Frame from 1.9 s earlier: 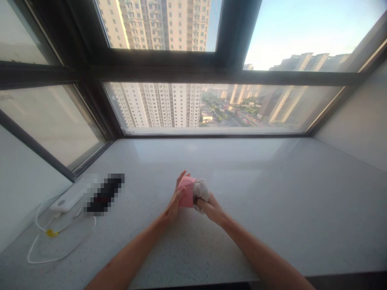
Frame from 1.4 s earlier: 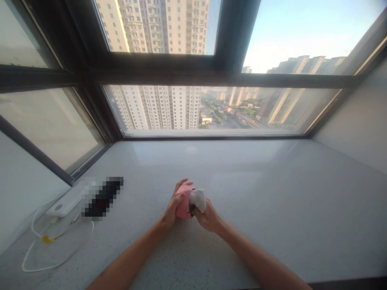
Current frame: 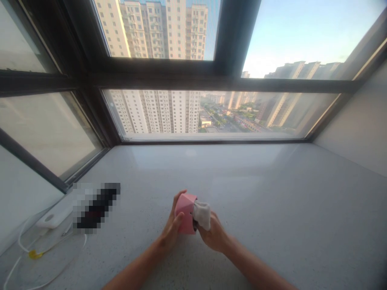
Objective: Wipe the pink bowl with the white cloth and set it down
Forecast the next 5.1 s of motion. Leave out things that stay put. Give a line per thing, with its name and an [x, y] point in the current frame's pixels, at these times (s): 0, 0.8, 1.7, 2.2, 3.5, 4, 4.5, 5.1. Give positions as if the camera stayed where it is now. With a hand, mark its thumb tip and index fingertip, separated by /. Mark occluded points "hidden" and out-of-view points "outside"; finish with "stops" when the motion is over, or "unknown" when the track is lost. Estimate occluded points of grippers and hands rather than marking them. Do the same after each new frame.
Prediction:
pink faceted bowl: [186, 213] [186, 210] [186, 220] hidden [186, 218] [187, 222] [191, 214] [190, 210]
white cloth: [202, 214] [203, 211] [192, 207] [187, 213] [193, 206] [192, 209] [198, 196] [198, 193]
left hand: [182, 213]/[185, 192] [183, 212]/[184, 190] [188, 206]/[191, 209] [187, 208]/[190, 207] [188, 206]/[193, 202] [190, 211]/[193, 204] [189, 213]/[192, 199] [188, 210]/[191, 195]
right hand: [192, 220]/[195, 227] [193, 215]/[193, 222] [197, 218]/[187, 205] [187, 221]/[180, 205] [192, 209]/[185, 197] [190, 221]/[185, 202] [195, 207]/[190, 189] [197, 202]/[193, 187]

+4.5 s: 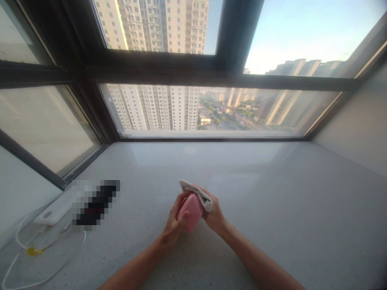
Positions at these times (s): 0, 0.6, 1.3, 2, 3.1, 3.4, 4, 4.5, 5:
right hand: [195, 203]/[190, 186] [198, 199]/[193, 184] [196, 212]/[188, 192] [194, 199]/[189, 185] [196, 203]/[192, 185] [195, 202]/[192, 185] [195, 196]/[187, 188] [194, 196]/[188, 186] [198, 199]/[195, 182]

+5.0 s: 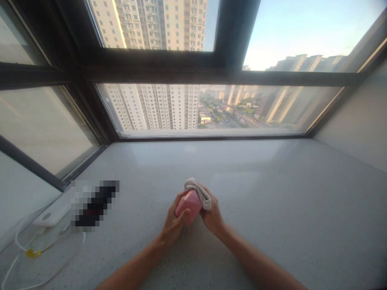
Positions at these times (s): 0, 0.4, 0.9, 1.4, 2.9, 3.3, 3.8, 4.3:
pink faceted bowl: [189, 206] [189, 207] [189, 209] [189, 210] [193, 211] [192, 209] [188, 213] [192, 215]
white cloth: [200, 192] [197, 191] [196, 194] [196, 195] [200, 194] [197, 191] [192, 200] [197, 198]
left hand: [191, 208]/[192, 193] [191, 207]/[192, 193] [191, 207]/[191, 194] [194, 212]/[194, 195] [196, 216]/[195, 193] [194, 213]/[193, 194] [197, 214]/[196, 202] [196, 211]/[197, 198]
right hand: [197, 199]/[194, 182] [197, 199]/[192, 184] [194, 201]/[189, 186] [198, 203]/[192, 190] [197, 200]/[194, 187] [194, 200]/[188, 190] [195, 209]/[190, 195] [196, 204]/[193, 190]

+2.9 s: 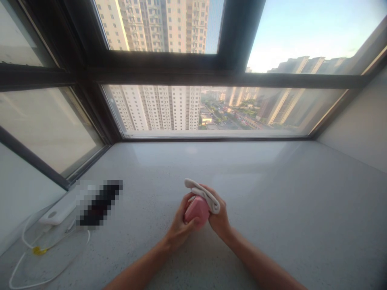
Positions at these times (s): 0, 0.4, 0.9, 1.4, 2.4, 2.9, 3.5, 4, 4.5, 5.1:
white cloth: [204, 195] [200, 192] [196, 201] [201, 199] [201, 198] [201, 203] [200, 202] [203, 195] stops
left hand: [200, 217]/[198, 194] [198, 213]/[196, 195] [201, 215]/[199, 203] [200, 212]/[200, 199] [196, 208]/[199, 200] [198, 214]/[200, 202] [200, 213]/[200, 200] [198, 213]/[197, 194] stops
right hand: [201, 201]/[198, 187] [198, 200]/[192, 190] [199, 209]/[194, 195] [200, 205]/[197, 191] [200, 199]/[197, 187] [201, 207]/[199, 192] [201, 206]/[198, 191] [198, 200]/[197, 186] stops

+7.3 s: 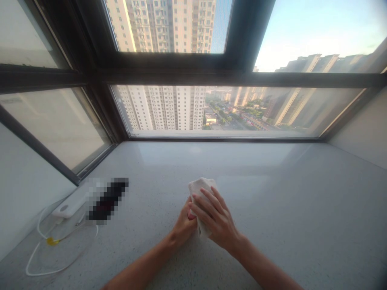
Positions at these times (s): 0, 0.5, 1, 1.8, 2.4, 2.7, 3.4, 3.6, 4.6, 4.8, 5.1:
pink faceted bowl: [192, 216] [200, 212] [200, 211] [208, 201] [193, 195] [191, 197] [194, 214] hidden hidden hidden hidden
white cloth: [201, 199] [210, 197] [210, 198] [223, 196] [207, 205] [211, 201] [203, 200] [196, 204] [186, 201] [188, 216] [186, 207]
left hand: [208, 214]/[205, 206] [207, 219]/[203, 196] [207, 219]/[205, 197] [201, 206]/[209, 204] [190, 199]/[195, 190] [184, 199]/[186, 193] [193, 204]/[190, 214] [197, 208]/[194, 213] [186, 195]/[192, 201] unknown
right hand: [203, 214]/[189, 205] [204, 202]/[201, 187] [211, 204]/[208, 189] [220, 198]/[222, 184] [206, 214]/[203, 209] [202, 210]/[210, 187] [201, 205]/[193, 191] [193, 213]/[188, 193] [187, 216]/[185, 188] [189, 232]/[181, 203] [180, 223]/[184, 195]

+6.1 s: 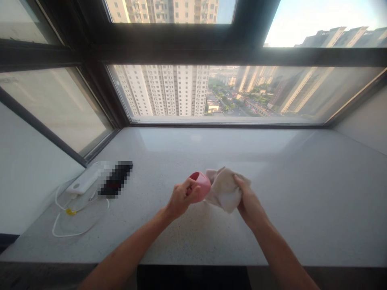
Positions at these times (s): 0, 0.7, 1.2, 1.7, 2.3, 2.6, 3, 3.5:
pink faceted bowl: [199, 187] [203, 198] [203, 201] [208, 198] [196, 195] [204, 212] [210, 230] [207, 223]
white cloth: [226, 188] [218, 187] [217, 189] [222, 186] [216, 195] [204, 187] [209, 201] [219, 201]
left hand: [198, 185]/[196, 192] [214, 213]/[205, 218] [212, 217]/[204, 224] [215, 215]/[210, 222] [199, 210]/[193, 225] [201, 224]/[191, 235] [206, 244]/[194, 250] [210, 243]/[200, 257]
right hand: [232, 178]/[224, 175] [217, 187]/[210, 182] [215, 188]/[207, 186] [218, 186]/[213, 184] [218, 190]/[206, 182] [210, 186]/[197, 187] [210, 198]/[202, 199] [218, 201]/[209, 199]

